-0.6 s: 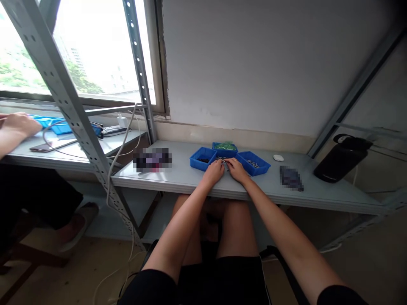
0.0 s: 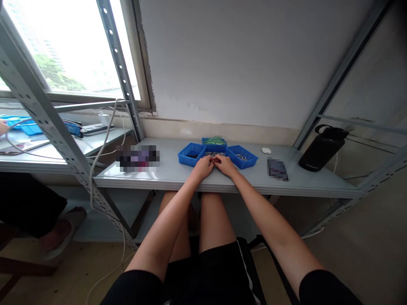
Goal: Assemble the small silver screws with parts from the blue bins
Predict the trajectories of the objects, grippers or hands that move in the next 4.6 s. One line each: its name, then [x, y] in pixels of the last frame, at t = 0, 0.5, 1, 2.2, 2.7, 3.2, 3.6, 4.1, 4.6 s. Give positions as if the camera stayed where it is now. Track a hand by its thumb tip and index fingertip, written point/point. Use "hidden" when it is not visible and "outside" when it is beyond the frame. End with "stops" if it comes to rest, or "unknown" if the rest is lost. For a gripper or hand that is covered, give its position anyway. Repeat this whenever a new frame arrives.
right hand: [213, 162]/[211, 162] [214, 160]/[213, 161] [217, 160]/[214, 160] [217, 159]/[216, 160] [216, 158]/[216, 158] [218, 155]/[217, 155] [216, 158]/[216, 159] [216, 159]/[216, 160] [216, 162]/[213, 163]

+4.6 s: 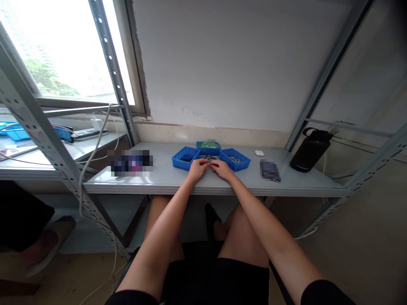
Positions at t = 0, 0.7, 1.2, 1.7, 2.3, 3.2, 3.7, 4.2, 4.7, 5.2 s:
right hand: [210, 165]/[207, 166] [211, 163]/[211, 166] [212, 163]/[212, 165] [214, 161]/[213, 164] [212, 164]/[209, 166] [214, 160]/[214, 164] [216, 158]/[215, 163] [213, 159]/[214, 167] [211, 162]/[211, 169] [213, 161]/[212, 163]

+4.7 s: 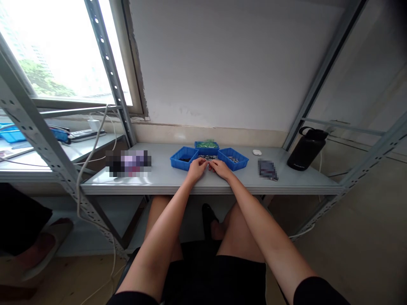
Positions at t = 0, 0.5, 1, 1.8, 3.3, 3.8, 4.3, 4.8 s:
right hand: [210, 162]/[210, 168] [211, 161]/[210, 163] [213, 159]/[213, 162] [216, 158]/[215, 161] [214, 159]/[213, 161] [214, 159]/[214, 161] [214, 163]/[213, 164] [218, 158]/[221, 149]

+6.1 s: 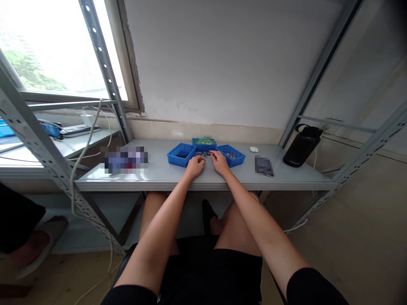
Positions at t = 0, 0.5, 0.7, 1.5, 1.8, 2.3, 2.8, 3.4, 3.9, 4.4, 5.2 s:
right hand: [212, 156]/[208, 154] [210, 156]/[209, 156] [211, 155]/[210, 155] [208, 159]/[207, 161] [206, 161]/[205, 163] [206, 163]/[206, 164] [208, 159]/[207, 160] [210, 157]/[208, 158] [210, 157]/[210, 158] [208, 161]/[208, 162] [206, 163]/[204, 164]

